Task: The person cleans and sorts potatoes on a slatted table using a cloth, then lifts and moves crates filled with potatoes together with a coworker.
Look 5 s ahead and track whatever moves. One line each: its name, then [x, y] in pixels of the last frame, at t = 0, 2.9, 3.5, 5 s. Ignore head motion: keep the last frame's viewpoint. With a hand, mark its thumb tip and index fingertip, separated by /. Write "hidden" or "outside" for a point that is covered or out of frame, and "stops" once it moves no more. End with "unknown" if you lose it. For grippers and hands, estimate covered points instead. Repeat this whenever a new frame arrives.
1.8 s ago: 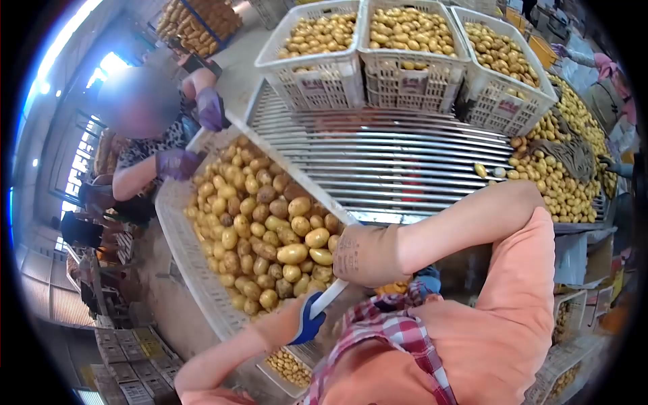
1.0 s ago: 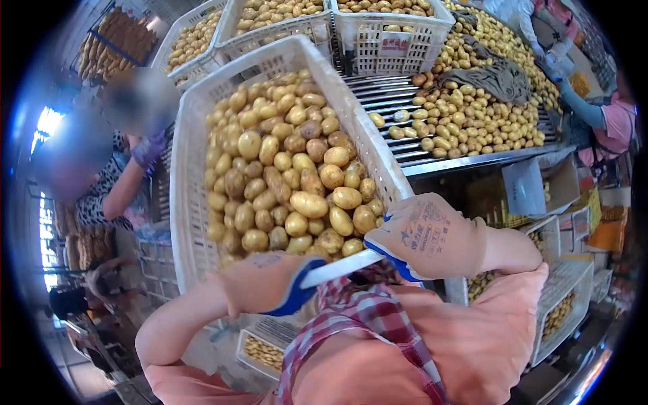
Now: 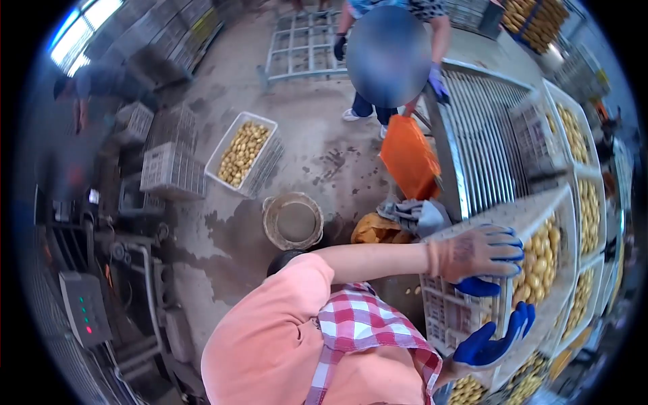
white plastic crate of potatoes: [244, 154] [333, 157] [345, 127] [451, 106]
left hand: [515, 301]/[535, 292] [307, 180]/[306, 180] [346, 167]/[341, 172] [458, 171]/[464, 166]
right hand: [526, 343]/[543, 328] [471, 159]/[482, 160] [463, 158]/[471, 161] [494, 189]/[496, 190]

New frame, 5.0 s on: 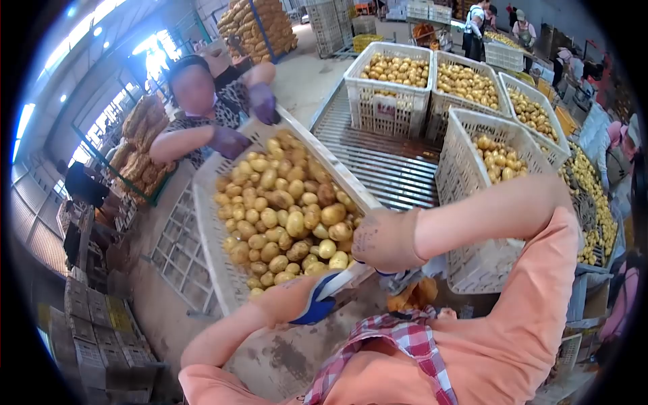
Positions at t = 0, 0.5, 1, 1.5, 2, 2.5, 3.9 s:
white plastic crate of potatoes: [493, 187] [493, 187] [493, 187] [498, 214] [489, 210] [478, 211] [488, 210]
white plastic crate of potatoes: [283, 213] [321, 196] [359, 175] [367, 168] [373, 152] stops
left hand: [338, 305]/[338, 282] [368, 288]/[386, 267] [327, 234]/[339, 228] [332, 212]/[325, 205] [540, 255]/[525, 253] [550, 245]/[539, 247] [591, 276]/[589, 268]
right hand: [381, 259]/[385, 253] [426, 259]/[426, 256] [412, 246]/[401, 233] [564, 262]/[571, 253] [578, 290]/[582, 274] [552, 259]/[554, 244] [626, 261]/[625, 238]

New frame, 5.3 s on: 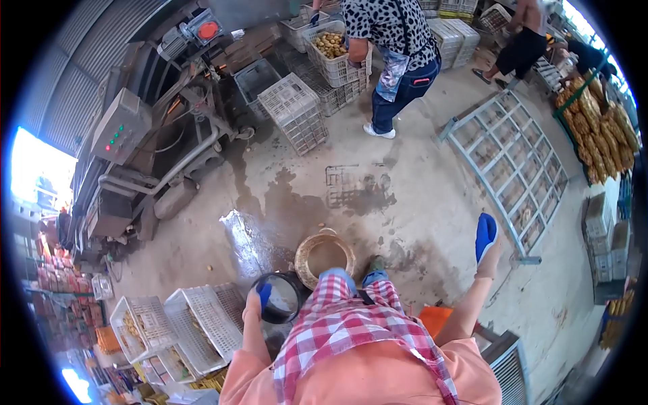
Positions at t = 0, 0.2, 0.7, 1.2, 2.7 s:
white plastic crate of potatoes: [334, 53] [334, 53] [334, 53] [334, 53] [353, 62]
left hand: [266, 286]/[268, 285] [289, 319]/[290, 322] [303, 182]/[302, 184] [290, 161]/[293, 164] [357, 83]/[354, 86]
right hand: [490, 227]/[486, 217] [488, 199]/[484, 190] [424, 107]/[427, 108] [350, 50]/[347, 47] [370, 60]/[371, 61]

